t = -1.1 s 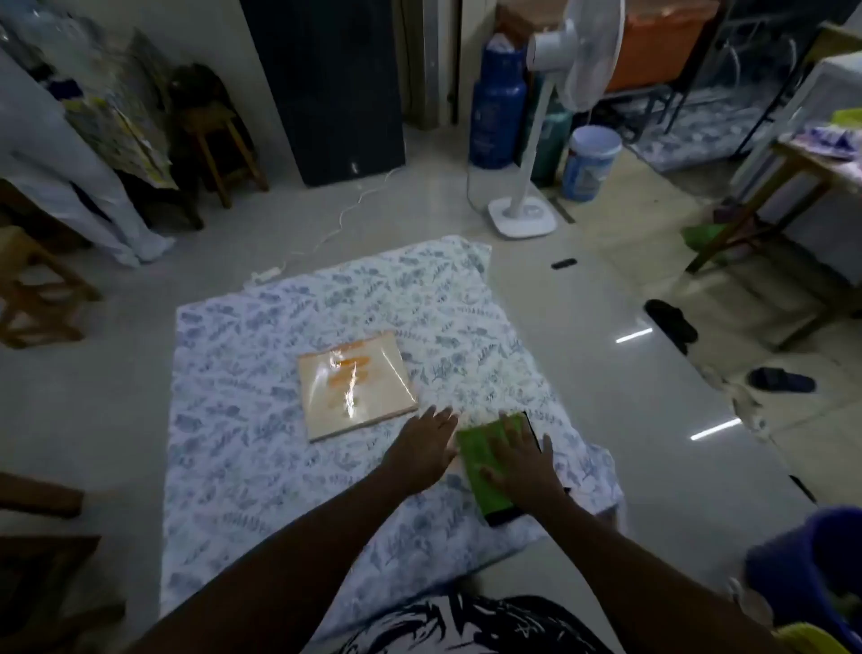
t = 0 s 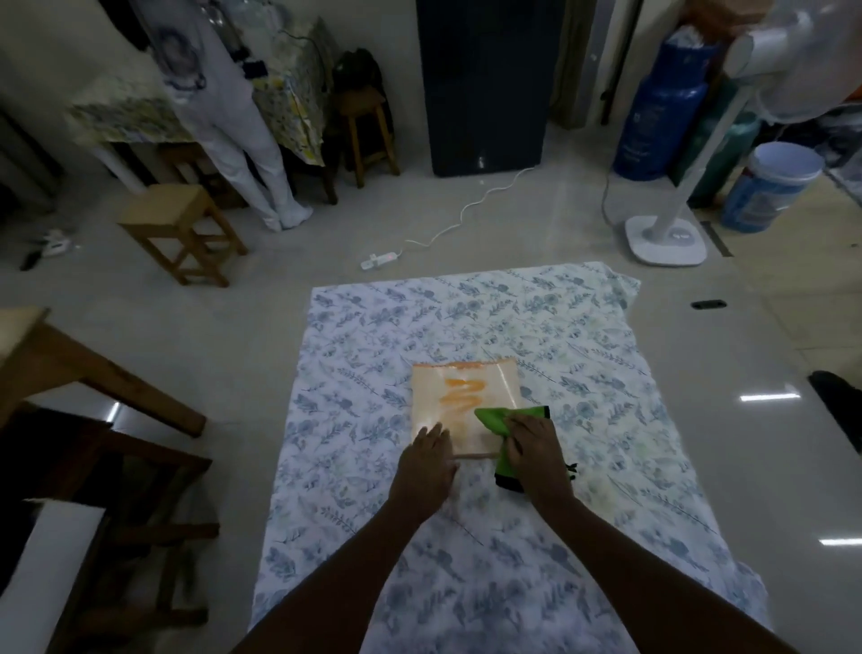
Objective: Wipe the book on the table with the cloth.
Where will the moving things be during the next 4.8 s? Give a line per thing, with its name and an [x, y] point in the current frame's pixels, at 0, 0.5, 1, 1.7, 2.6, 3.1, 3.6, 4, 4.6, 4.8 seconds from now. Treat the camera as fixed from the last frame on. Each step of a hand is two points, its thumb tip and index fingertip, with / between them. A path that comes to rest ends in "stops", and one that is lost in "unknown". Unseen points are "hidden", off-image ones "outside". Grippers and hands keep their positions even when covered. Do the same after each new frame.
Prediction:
green cloth with black trim: [519, 440] [492, 407] [480, 410] [461, 416] [447, 404] [456, 389] [499, 414] [459, 431] [453, 431] [452, 404]
left hand: [455, 458]/[440, 424] [438, 452]/[420, 400] [440, 451]/[418, 399] [440, 451]/[404, 400] [435, 448]/[401, 400] [438, 448]/[407, 399] [440, 447]/[407, 398] [433, 456]/[408, 399] stops
right hand: [514, 442]/[509, 424] [469, 412]/[470, 387] [458, 415]/[452, 388] [438, 426]/[431, 400] [430, 416]/[421, 395] [437, 390]/[436, 368] [475, 419]/[479, 391] [448, 449]/[427, 433] [443, 444]/[421, 432] [436, 414]/[425, 395]

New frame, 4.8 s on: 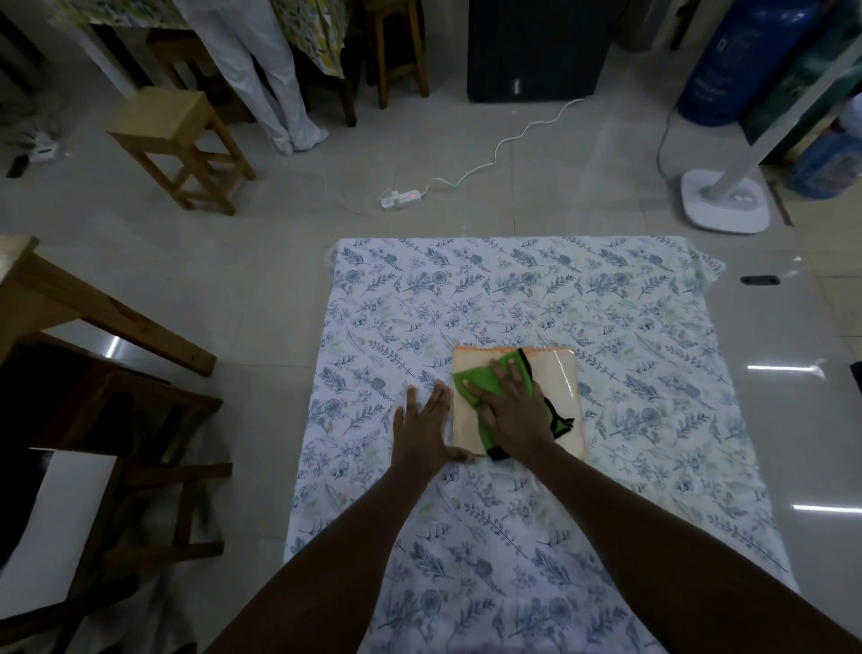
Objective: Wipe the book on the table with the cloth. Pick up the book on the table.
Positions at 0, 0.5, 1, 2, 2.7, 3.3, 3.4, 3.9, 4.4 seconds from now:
green cloth with black trim: [504, 402] [498, 391] [532, 417] [669, 531] [667, 549] stops
beige book with orange spine: [517, 402] [517, 402] [517, 402] [517, 402] [520, 405] [519, 401] [521, 398] [538, 392] [539, 396]
left hand: [479, 458]/[442, 388] [479, 459]/[449, 389] [477, 456]/[450, 386] [555, 498]/[535, 435] [529, 465]/[508, 419] [467, 381]/[452, 383] [465, 367]/[459, 380] [461, 345]/[477, 375] [468, 345]/[477, 377]
right hand: [482, 408]/[470, 384] [473, 388]/[469, 359] [505, 418]/[504, 383] [636, 531]/[643, 495] [589, 446]/[598, 421] [584, 379]/[577, 393] [597, 367]/[586, 386] [647, 352]/[618, 386] [650, 350]/[611, 382]

